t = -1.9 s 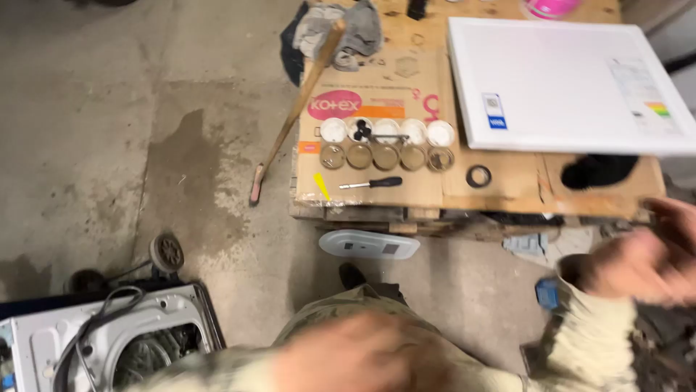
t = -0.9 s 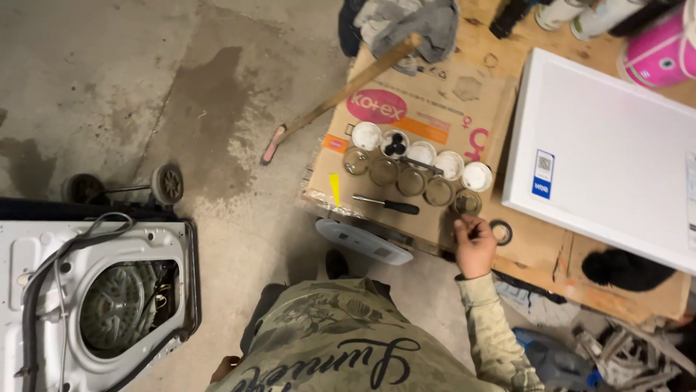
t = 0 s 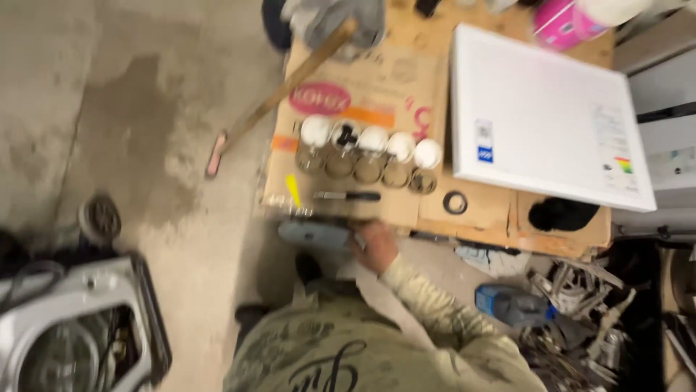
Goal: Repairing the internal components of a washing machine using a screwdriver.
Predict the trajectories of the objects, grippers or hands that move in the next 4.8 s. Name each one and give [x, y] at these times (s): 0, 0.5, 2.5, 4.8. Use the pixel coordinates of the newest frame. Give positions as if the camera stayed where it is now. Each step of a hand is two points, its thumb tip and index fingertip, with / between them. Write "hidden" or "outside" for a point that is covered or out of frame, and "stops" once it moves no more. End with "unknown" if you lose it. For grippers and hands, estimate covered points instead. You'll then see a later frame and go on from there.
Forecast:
left hand: [235, 338]/[226, 330] [197, 331]/[193, 332] [263, 31]/[277, 49] outside
right hand: [353, 240]/[354, 225] [300, 284]/[300, 285] [94, 75]/[95, 84] outside

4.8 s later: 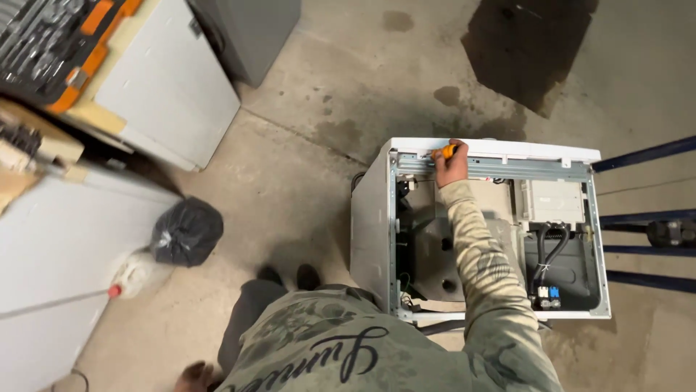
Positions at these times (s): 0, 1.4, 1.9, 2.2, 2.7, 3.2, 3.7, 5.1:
stubby orange-handled screwdriver: [447, 151] [428, 143] hidden hidden hidden hidden hidden hidden
left hand: [213, 372]/[201, 370] [416, 148]/[420, 150] [411, 149]/[424, 152] [409, 156]/[420, 155] [413, 159]/[420, 157] [418, 157]/[426, 154] stops
right hand: [438, 151]/[450, 141] [416, 143]/[438, 144] [415, 136]/[430, 145] [413, 139]/[430, 142] [419, 134]/[433, 139] [411, 144]/[426, 145] [424, 140]/[431, 152] [415, 145]/[426, 152]

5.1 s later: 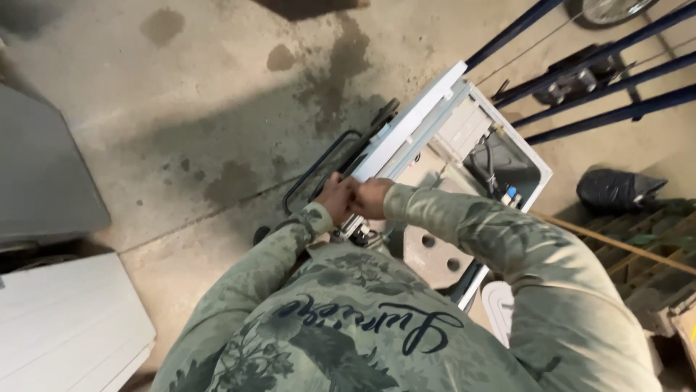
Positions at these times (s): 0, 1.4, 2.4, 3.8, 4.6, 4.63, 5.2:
left hand: [353, 204]/[357, 192] [351, 211]/[356, 203] [354, 208]/[364, 198] [351, 206]/[353, 204] stops

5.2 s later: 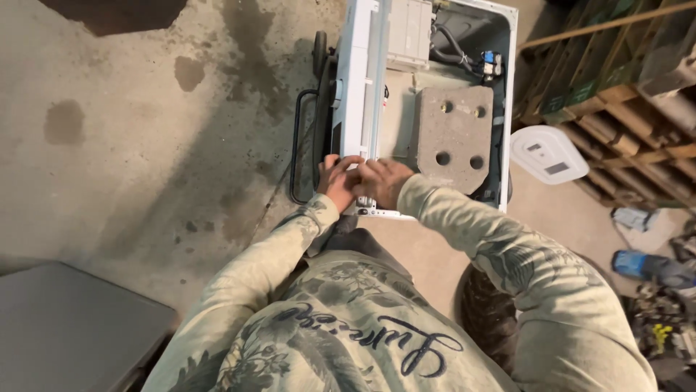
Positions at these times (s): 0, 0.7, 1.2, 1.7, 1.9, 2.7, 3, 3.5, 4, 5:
stubby orange-handled screwdriver: hidden hidden [373, 168] [375, 172] [369, 179] [354, 208] [346, 211] [353, 210] [348, 211] [360, 188]
left hand: [361, 186]/[363, 179] [355, 188]/[360, 180] [359, 181]/[367, 173] [366, 169]/[375, 167] [373, 163]/[384, 160] [373, 159]/[375, 156] [371, 157]/[373, 154] [376, 151]/[388, 153] [377, 155]/[383, 156] [370, 159]/[372, 159]
right hand: [367, 191]/[351, 181] [370, 175]/[380, 169] [370, 185]/[363, 168] [366, 166]/[381, 173] [359, 173]/[378, 181] [349, 203]/[349, 207] [333, 201]/[352, 213] [346, 201]/[353, 213] [335, 205]/[355, 210] [350, 182]/[366, 192]

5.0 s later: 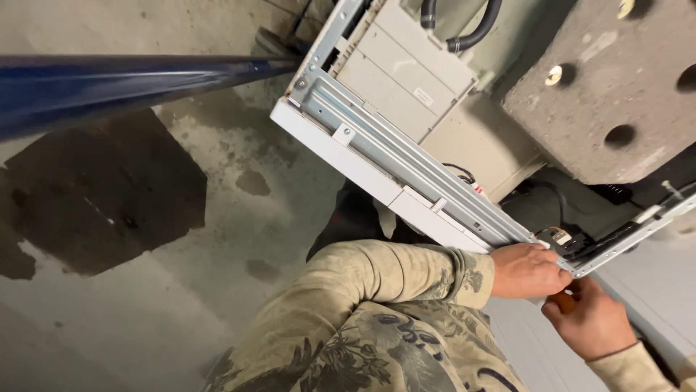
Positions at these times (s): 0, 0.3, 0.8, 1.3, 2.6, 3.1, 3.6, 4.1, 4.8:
stubby orange-handled screwdriver: [561, 302] [568, 298] [561, 299] [554, 300] hidden hidden [599, 337] [668, 356] outside
left hand: [547, 280]/[548, 275] [549, 280]/[566, 275] [542, 279]/[544, 277] [547, 278]/[550, 275] [541, 277]/[547, 275] [544, 288]/[544, 287] [543, 281]/[536, 280] [523, 273]/[523, 259] [535, 280]/[537, 267]
right hand: [545, 306]/[570, 294] [549, 290]/[576, 293] [546, 317]/[557, 298] [550, 310]/[565, 299] [541, 311]/[563, 303] [546, 318]/[555, 304] [581, 338]/[604, 333] [661, 355]/[682, 355] [695, 347]/outside

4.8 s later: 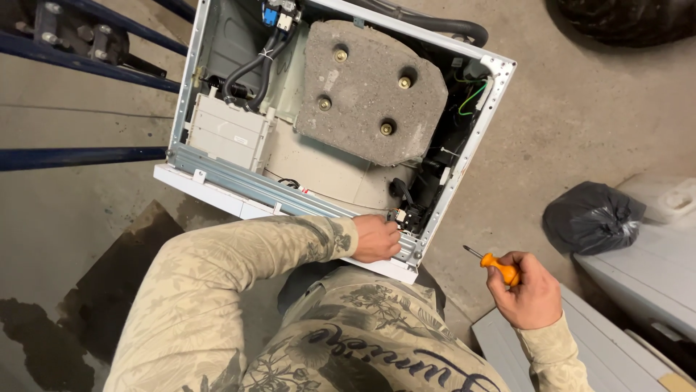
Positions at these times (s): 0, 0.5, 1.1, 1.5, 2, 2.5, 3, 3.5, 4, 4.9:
stubby orange-handled screwdriver: [497, 267] [498, 265] [498, 267] [502, 274] [456, 260] [403, 239] [258, 241] [155, 178] [159, 178] [157, 187]
left hand: [384, 255]/[382, 243] [384, 254]/[383, 246] [382, 251]/[378, 241] [353, 127]/[349, 121] [349, 104]/[350, 86] [345, 178]/[344, 157] [253, 247]/[250, 225] [172, 182]/[151, 167] [174, 181]/[147, 163] [171, 191]/[155, 175]
right hand: [491, 269]/[507, 261] [491, 267]/[506, 259] [493, 271]/[508, 264] [496, 277]/[512, 272] [449, 262]/[465, 256] [393, 242]/[408, 229] [254, 254]/[255, 225] [280, 232]/[284, 219] [315, 250]/[321, 241] [313, 252]/[318, 243]

